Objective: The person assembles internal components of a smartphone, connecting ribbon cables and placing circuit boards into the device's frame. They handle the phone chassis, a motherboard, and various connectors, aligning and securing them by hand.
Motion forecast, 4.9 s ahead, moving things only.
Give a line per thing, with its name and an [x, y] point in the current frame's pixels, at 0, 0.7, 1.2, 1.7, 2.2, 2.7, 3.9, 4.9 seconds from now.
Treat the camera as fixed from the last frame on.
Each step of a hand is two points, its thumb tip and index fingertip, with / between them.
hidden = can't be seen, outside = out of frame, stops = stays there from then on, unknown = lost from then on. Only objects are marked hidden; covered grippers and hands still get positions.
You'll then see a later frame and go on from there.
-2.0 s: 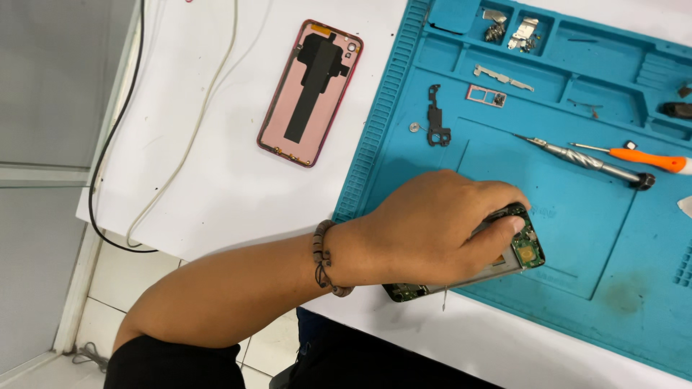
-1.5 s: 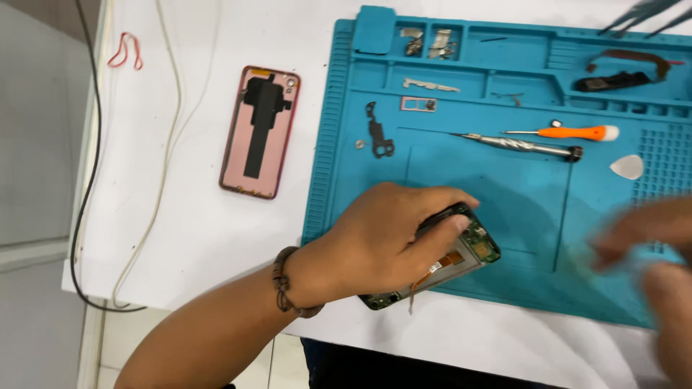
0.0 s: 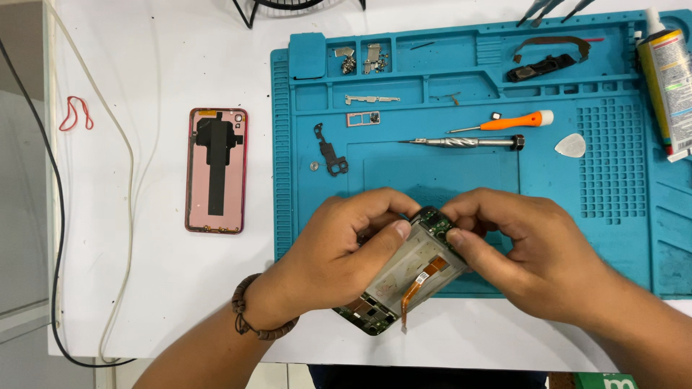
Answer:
opened smartphone chassis: [402, 272] [421, 214] [410, 184] [394, 191] [379, 220] [383, 228] [384, 249] [384, 253]
left hand: [407, 226]/[421, 229] [366, 178]/[386, 166] [348, 161]/[353, 143] [347, 160]/[348, 134] [350, 168]/[347, 132] [357, 172]/[358, 139] [375, 186]/[384, 156] [378, 190]/[387, 159]
right hand: [456, 235]/[443, 235] [497, 184]/[481, 175] [482, 192]/[461, 169] [454, 240]/[433, 220] [431, 311]/[469, 334] [453, 290]/[473, 335] [455, 341]/[453, 341] [441, 318]/[452, 330]

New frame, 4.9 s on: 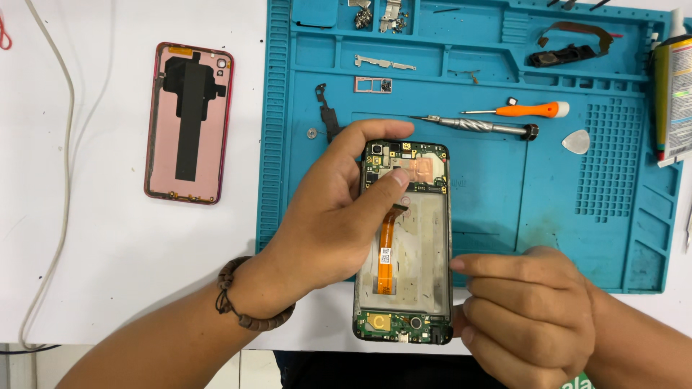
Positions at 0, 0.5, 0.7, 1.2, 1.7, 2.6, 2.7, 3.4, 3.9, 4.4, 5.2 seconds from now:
opened smartphone chassis: [404, 242] [408, 248] [409, 254] [412, 255] [413, 256] [419, 260] [419, 260] [417, 174] [456, 164] [466, 176] [466, 180]
left hand: [406, 170]/[415, 136] [409, 175]/[422, 143] [413, 183]/[426, 149] [413, 186]/[429, 151] [414, 186]/[430, 152] [423, 198]/[437, 155] [425, 197]/[437, 154] [385, 143]/[371, 88] [405, 170]/[399, 115] [431, 198]/[431, 142] [430, 202]/[426, 134]
right hand: [462, 316]/[474, 329] [477, 326]/[475, 324] [471, 326]/[468, 325] [476, 335]/[474, 319] [468, 337]/[473, 315] [462, 338]/[485, 310] [460, 338]/[481, 309] [502, 211]/[489, 166] [515, 177]/[509, 145] [457, 204]/[477, 195] [463, 208]/[459, 199]

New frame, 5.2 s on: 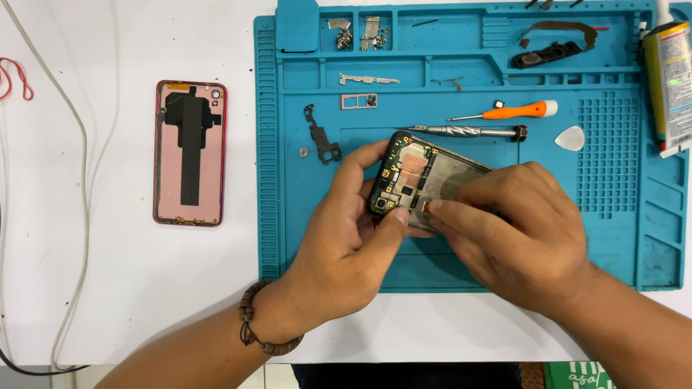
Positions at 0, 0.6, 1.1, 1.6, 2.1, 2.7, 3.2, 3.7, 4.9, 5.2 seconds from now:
opened smartphone chassis: [443, 188] [442, 190] [441, 194] [440, 198] [442, 206] [439, 211] [439, 214] [436, 206] [454, 224] [449, 215]
left hand: [409, 212]/[401, 147] [403, 215]/[395, 153] [408, 216]/[399, 156] [407, 219]/[397, 160] [408, 226]/[400, 165] [402, 225]/[393, 166] [402, 224]/[396, 167] [401, 210]/[398, 157] [424, 240]/[426, 186] [424, 236]/[415, 145]
right hand: [443, 215]/[439, 207] [441, 217]/[429, 210] [438, 225]/[424, 215] [428, 240]/[438, 224] [448, 246]/[428, 228] [463, 215]/[473, 174] [474, 216]/[473, 180] [456, 245]/[455, 162] [432, 241]/[485, 242] [442, 229]/[480, 237]

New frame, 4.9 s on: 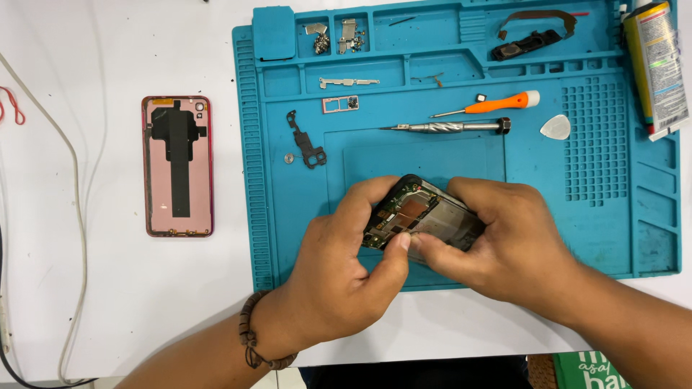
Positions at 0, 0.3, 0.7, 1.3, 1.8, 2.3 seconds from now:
opened smartphone chassis: [435, 221] [428, 213] [416, 209] [411, 205] [401, 196] [400, 204]
left hand: [402, 239]/[402, 185] [400, 236]/[386, 146] [398, 215]/[380, 155] [400, 211]/[373, 145] [375, 196]/[358, 137] [358, 172]/[365, 166]
right hand: [417, 240]/[468, 238] [425, 226]/[464, 233] [427, 220]/[448, 232] [425, 234]/[425, 197] [414, 257]/[425, 153] [423, 237]/[410, 153]

